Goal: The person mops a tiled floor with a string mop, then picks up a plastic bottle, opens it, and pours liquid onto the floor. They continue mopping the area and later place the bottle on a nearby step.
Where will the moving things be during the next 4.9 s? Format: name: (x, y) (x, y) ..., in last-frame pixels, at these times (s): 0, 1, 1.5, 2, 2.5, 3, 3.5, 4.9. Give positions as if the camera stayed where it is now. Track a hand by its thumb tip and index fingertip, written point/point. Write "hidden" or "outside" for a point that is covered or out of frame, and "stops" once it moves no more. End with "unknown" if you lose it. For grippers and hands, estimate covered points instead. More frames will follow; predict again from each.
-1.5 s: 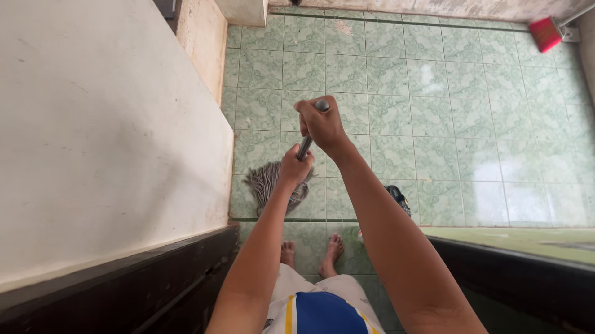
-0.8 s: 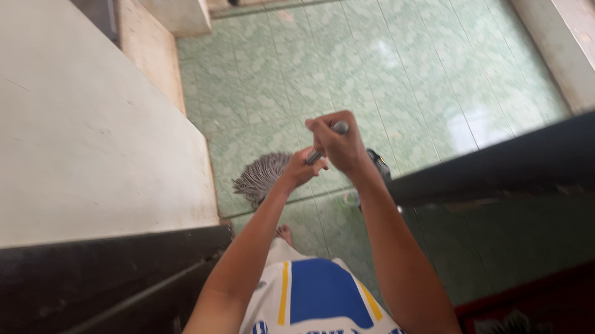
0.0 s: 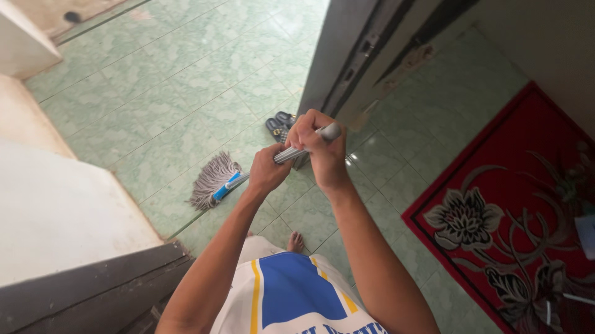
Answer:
string mop with metal handle and blue clamp: (244, 178) (311, 196) (416, 168) (414, 167) (438, 155) (421, 161) (415, 162) (426, 137)
left hand: (291, 157)/(288, 156) (366, 195)/(371, 190) (452, 180)/(464, 174) (405, 177)/(415, 156) (467, 159)/(494, 125) (498, 195)/(553, 181) (484, 297)/(565, 289) outside
right hand: (302, 126)/(306, 144) (390, 154)/(393, 194) (556, 161)/(514, 197) (451, 148)/(438, 172) (461, 137)/(448, 154) (465, 129)/(454, 149) (450, 126)/(441, 145) (440, 65)/(463, 79)

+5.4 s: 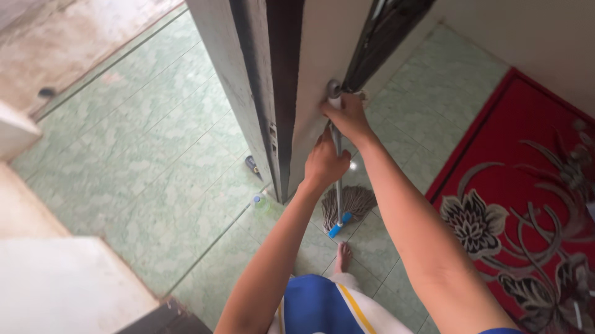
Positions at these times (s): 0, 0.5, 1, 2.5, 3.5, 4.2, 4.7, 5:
string mop with metal handle and blue clamp: (338, 186) (353, 189) (330, 228) outside outside outside stops
left hand: (347, 152)/(326, 124) (359, 154)/(347, 144) (315, 167)/(312, 174) outside outside (254, 208)/(250, 200) (268, 202)/(265, 195) (264, 209)/(258, 206)
right hand: (323, 107)/(325, 111) (342, 121)/(344, 132) (290, 142)/(303, 157) outside outside (267, 190)/(262, 191) (274, 206)/(271, 193) (279, 215)/(277, 192)

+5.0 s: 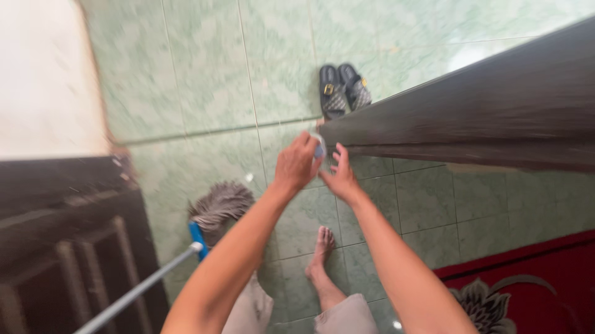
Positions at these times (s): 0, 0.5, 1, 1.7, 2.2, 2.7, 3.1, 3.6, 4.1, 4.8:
clear plastic bottle of yellowish liquid: (318, 156) outside outside outside outside outside outside outside outside outside
small blue bottle cap: (318, 151) outside outside outside outside outside outside outside outside outside
left hand: (319, 159)/(315, 147) outside outside outside outside outside outside outside outside outside
right hand: (320, 173)/(339, 145) (442, 308)/(508, 277) outside outside outside outside outside outside outside outside

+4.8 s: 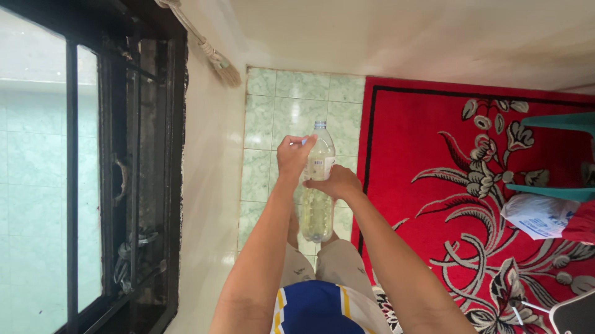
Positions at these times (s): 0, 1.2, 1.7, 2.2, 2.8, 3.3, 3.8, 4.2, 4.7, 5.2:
clear plastic bottle of yellowish liquid: (319, 184) (314, 192) (313, 194) (310, 202) (308, 230) (309, 278) outside outside outside outside
small blue bottle cap: (304, 141) (301, 148) (300, 149) (299, 158) (298, 186) (294, 234) (290, 297) outside outside outside
left hand: (315, 137)/(305, 142) (312, 145)/(301, 148) (312, 146)/(301, 149) (309, 156)/(298, 160) (307, 184)/(296, 186) (304, 232)/(294, 231) (299, 299)/(290, 295) outside outside outside
right hand: (305, 188)/(322, 186) (301, 194)/(318, 194) (300, 195)/(317, 195) (298, 204)/(317, 205) (295, 235)/(311, 231) (297, 284)/(315, 275) outside outside outside outside

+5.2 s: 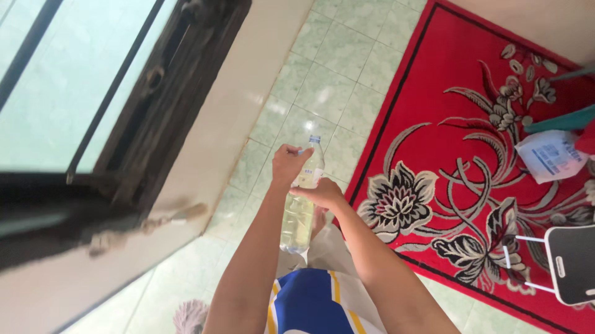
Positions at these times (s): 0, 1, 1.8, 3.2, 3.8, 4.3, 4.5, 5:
clear plastic bottle of yellowish liquid: (302, 197) (282, 307) outside outside outside outside outside outside
small blue bottle cap: (300, 152) (263, 279) (251, 321) outside outside outside outside outside
left hand: (313, 151)/(298, 152) (274, 260)/(262, 258) (263, 297)/(252, 294) outside outside outside outside outside
right hand: (292, 193)/(310, 194) (268, 312)/(282, 294) outside/(276, 327) outside outside outside outside outside

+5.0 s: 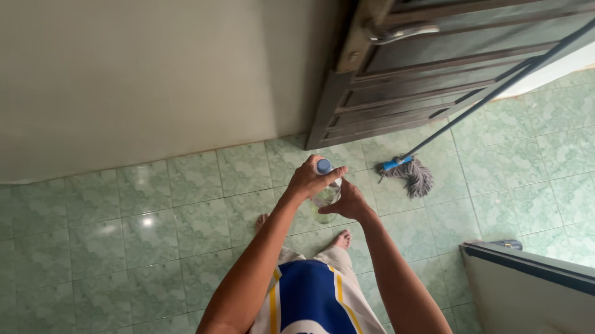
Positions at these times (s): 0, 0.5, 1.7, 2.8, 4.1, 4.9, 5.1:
string mop with metal handle and blue clamp: (451, 125) (451, 125) (451, 125) (451, 125) (490, 169) outside outside
clear plastic bottle of yellowish liquid: (324, 192) (280, 179) (286, 141) (335, 140) hidden hidden hidden
small blue bottle cap: (324, 166) (285, 147) (285, 136) (331, 135) hidden hidden hidden
left hand: (345, 172)/(324, 163) (291, 175)/(275, 156) (291, 147)/(281, 135) (497, 98)/(512, 99) (579, 181)/(566, 183) outside outside
right hand: (321, 212)/(331, 178) (281, 198)/(290, 171) (295, 137)/(293, 136) outside/(568, 110) outside outside outside

